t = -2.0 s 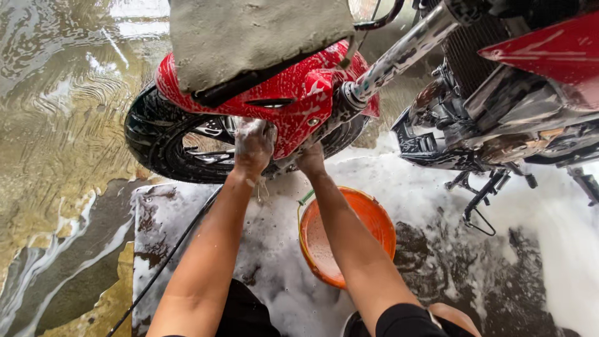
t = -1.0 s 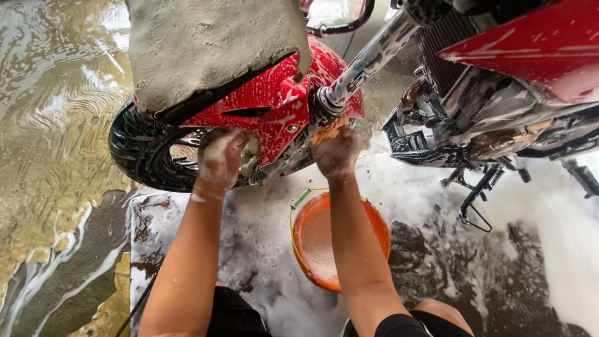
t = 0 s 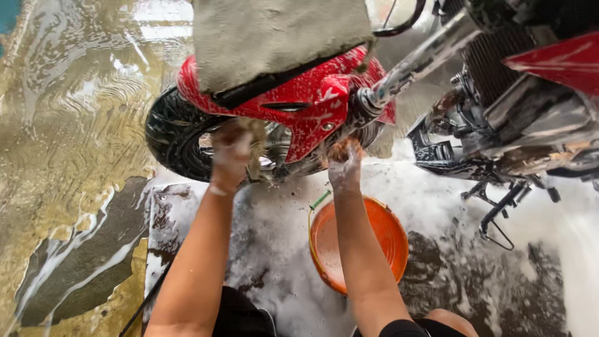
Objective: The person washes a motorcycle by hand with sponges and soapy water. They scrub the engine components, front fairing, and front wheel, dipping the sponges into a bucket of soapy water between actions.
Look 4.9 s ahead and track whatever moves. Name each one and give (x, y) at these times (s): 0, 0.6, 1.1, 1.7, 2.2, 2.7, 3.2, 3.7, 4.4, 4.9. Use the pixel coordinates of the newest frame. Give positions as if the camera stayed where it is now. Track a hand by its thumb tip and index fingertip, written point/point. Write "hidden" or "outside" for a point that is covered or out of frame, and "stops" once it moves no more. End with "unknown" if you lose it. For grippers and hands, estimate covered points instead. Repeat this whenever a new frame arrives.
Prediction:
pale green shaggy wash mitt: (251, 142) (231, 136) (247, 161) (226, 149) (226, 151) (227, 153) (206, 148) (277, 145) (285, 145) (302, 141)
orange chenille sponge: (343, 150) (345, 162) (305, 163) (258, 164) (274, 164) (259, 153) (236, 135) (312, 190) (336, 164) (350, 148)
left hand: (248, 132)/(250, 132) (248, 146)/(234, 137) (245, 155)/(236, 158) (218, 143)/(216, 141) (216, 147)/(211, 142) (220, 150)/(210, 147) (214, 151)/(214, 147) (269, 141)/(272, 133) (291, 139)/(299, 137) (299, 141)/(306, 136)
right hand: (353, 137)/(349, 139) (338, 149)/(340, 151) (300, 145)/(303, 143) (243, 176)/(244, 166) (251, 161)/(254, 153) (240, 156)/(238, 139) (216, 137)/(241, 121) (326, 180)/(315, 173) (329, 138)/(316, 135) (329, 150)/(317, 146)

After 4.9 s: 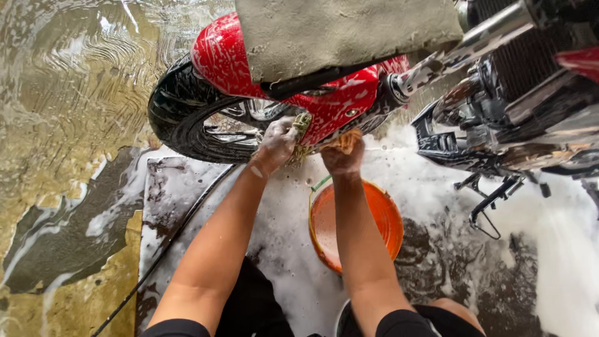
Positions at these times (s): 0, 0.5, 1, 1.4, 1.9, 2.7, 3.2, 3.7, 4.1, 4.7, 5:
pale green shaggy wash mitt: (298, 129) (280, 131) (256, 125) (265, 138) (270, 124) (273, 116) (281, 120) (268, 137) (265, 135) (230, 121) (237, 127)
orange chenille sponge: (344, 141) (318, 147) (281, 170) (280, 168) (288, 159) (309, 139) (333, 139) (315, 147) (295, 130) (279, 116) (252, 109)
left hand: (295, 129)/(303, 125) (286, 117)/(296, 118) (251, 109)/(265, 103) (250, 128)/(261, 127) (267, 127)/(273, 128) (266, 115)/(281, 112) (281, 119)/(288, 118) (279, 134)/(284, 136) (281, 141)/(280, 145) (231, 121)/(237, 121) (242, 114)/(250, 113)
right hand: (323, 142)/(311, 137) (323, 135)/(307, 130) (277, 165)/(289, 156) (300, 158)/(292, 150) (291, 156)/(290, 135) (322, 125)/(307, 118) (345, 128)/(329, 125) (322, 142)/(310, 137) (308, 153)/(298, 155) (274, 130)/(276, 118) (246, 121)/(250, 111)

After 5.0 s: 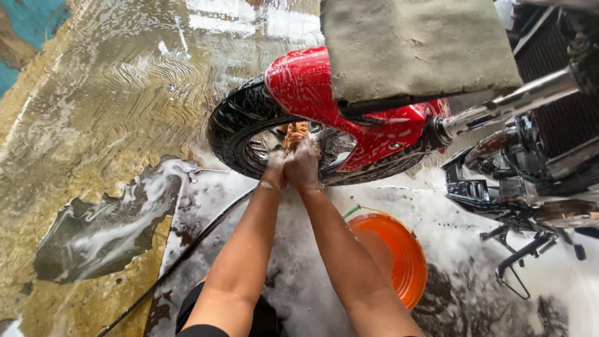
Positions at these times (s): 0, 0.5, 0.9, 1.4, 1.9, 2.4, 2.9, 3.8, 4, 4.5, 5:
pale green shaggy wash mitt: (276, 148) (279, 142) (282, 136) (259, 139) (267, 148) (264, 150) (278, 149) (272, 149) (281, 150) (285, 158) (286, 161)
orange chenille sponge: (296, 134) (302, 133) (305, 129) (283, 130) (288, 155) (287, 152) (297, 157) (297, 168) (305, 170) (321, 177) (344, 168)
left hand: (283, 136)/(290, 137) (290, 148)/(293, 148) (272, 139)/(271, 133) (269, 138)/(274, 131) (264, 152)/(259, 148) (254, 151)/(260, 140) (282, 156)/(276, 153) (272, 171)/(272, 156) (282, 168)/(283, 163) (293, 175)/(293, 175) (321, 184)/(321, 173)
right hand: (288, 145)/(294, 136) (306, 144)/(310, 138) (304, 145)/(307, 149) (282, 146)/(279, 137) (289, 169)/(291, 161) (270, 164)/(273, 153) (300, 172)/(304, 161) (292, 183)/(294, 170) (286, 179)/(284, 168) (327, 178)/(326, 174) (337, 180)/(340, 178)

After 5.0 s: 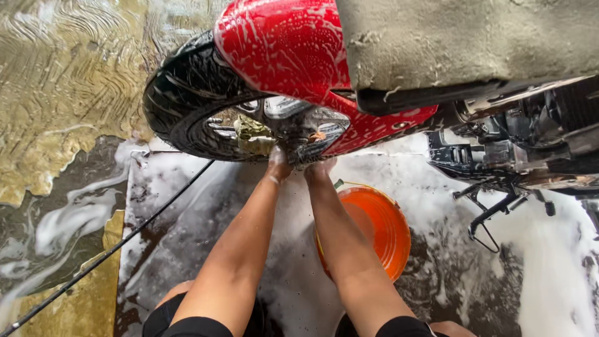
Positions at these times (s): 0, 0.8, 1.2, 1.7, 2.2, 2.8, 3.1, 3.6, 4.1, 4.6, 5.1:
pale green shaggy wash mitt: (254, 135) (224, 127) (192, 107) (172, 135) (193, 143) (438, 182) (505, 123) (511, 87) (485, 93) (506, 43) (445, 99)
orange chenille sponge: (318, 139) (205, 164) (272, 157) (309, 210) (326, 236) (467, 157) (526, 155) outside (584, 147) (594, 114) (530, 150)
left hand: (294, 157)/(294, 146) (207, 128)/(207, 116) (87, 83)/(105, 73) (137, 60)/(114, 75) (172, 86)/(156, 77) (428, 122)/(424, 130) (508, 141)/(529, 124) (538, 131)/(561, 104) (494, 116)/(457, 77) (497, 56)/(511, 7) (467, 135)/(471, 126)
right hand: (311, 153)/(315, 150) (239, 146)/(242, 140) (302, 160)/(292, 148) (331, 188)/(332, 189) (319, 219)/(318, 226) (481, 179)/(459, 153) (532, 174)/(518, 146) (593, 139)/outside (548, 145)/(583, 152) (555, 131)/(590, 142) (498, 158)/(525, 148)

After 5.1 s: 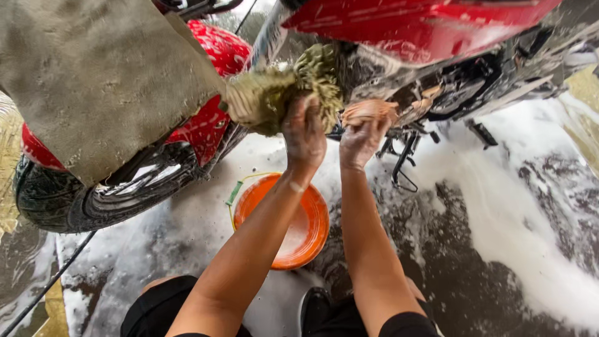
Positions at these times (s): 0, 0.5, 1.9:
pale green shaggy wash mitt: (285, 92) (335, 140) (178, 229)
orange chenille sponge: (369, 113) (358, 140) (227, 215)
orange bucket: (281, 221) (281, 221) (216, 234)
left hand: (314, 116)/(315, 108) (313, 127)/(326, 133) (166, 208)/(157, 213)
right hand: (352, 126)/(365, 113) (365, 138)/(364, 139) (241, 203)/(233, 202)

